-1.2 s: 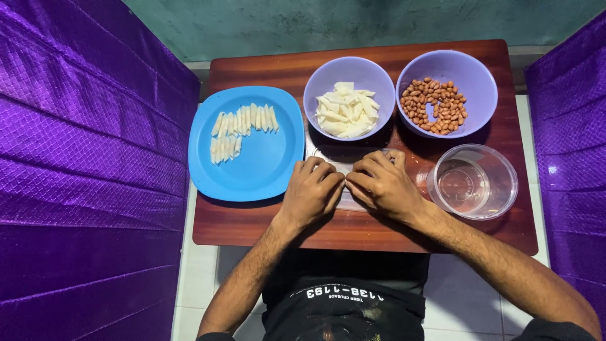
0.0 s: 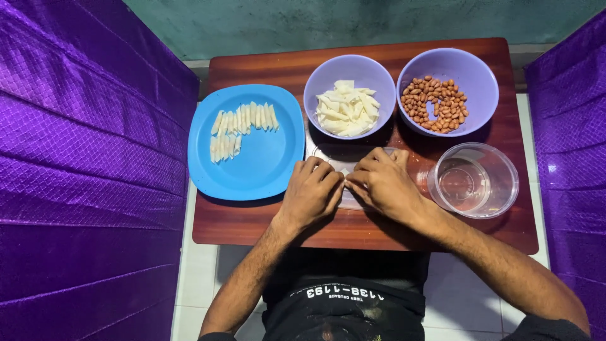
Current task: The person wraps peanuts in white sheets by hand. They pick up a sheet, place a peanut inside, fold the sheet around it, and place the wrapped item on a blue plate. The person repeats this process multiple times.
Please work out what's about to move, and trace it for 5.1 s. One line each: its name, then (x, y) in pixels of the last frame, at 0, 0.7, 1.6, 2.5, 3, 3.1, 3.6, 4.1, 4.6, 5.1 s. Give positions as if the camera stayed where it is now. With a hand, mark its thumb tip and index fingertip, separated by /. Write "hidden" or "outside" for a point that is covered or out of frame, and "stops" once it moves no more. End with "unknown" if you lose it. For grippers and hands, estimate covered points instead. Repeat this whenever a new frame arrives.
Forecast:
small rolled white sheet: (345, 178) (344, 176) (345, 172) (345, 169) (343, 180) (344, 187) (343, 190) (364, 189) (379, 196) (376, 204)
left hand: (342, 182)/(342, 180) (341, 182)/(342, 179) (340, 177)/(339, 175) (340, 175)/(341, 173) (338, 178)/(337, 179) (341, 186)/(340, 183) (354, 196)/(358, 187) (363, 192)/(370, 188) (378, 200)/(384, 196) (376, 211)/(381, 201)
right hand: (352, 186)/(355, 186) (352, 180)/(348, 176) (349, 176)/(350, 174) (349, 175)/(351, 171) (349, 173)/(352, 171) (350, 177)/(352, 174) (356, 205)/(353, 200) (416, 207)/(450, 184) (425, 218)/(439, 219) (394, 222)/(398, 217)

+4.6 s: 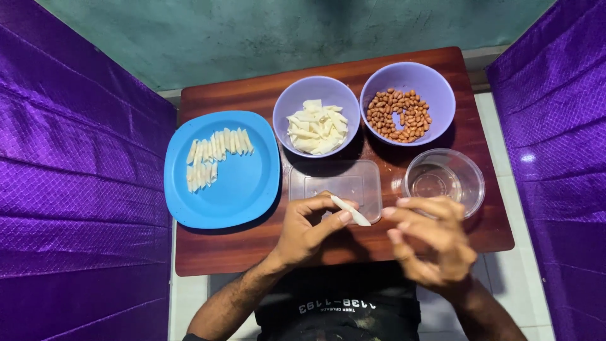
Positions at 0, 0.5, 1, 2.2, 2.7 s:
small rolled white sheet: (350, 210) (346, 220) (343, 219) (333, 215) (326, 214)
left hand: (349, 215)/(356, 209) (348, 226)/(353, 215) (345, 226)/(347, 217) (341, 225)/(340, 216) (338, 224)/(336, 215)
right hand: (395, 228)/(406, 229) (364, 236)/(367, 231) (364, 231)/(364, 231) (349, 225)/(341, 211) (344, 231)/(336, 216)

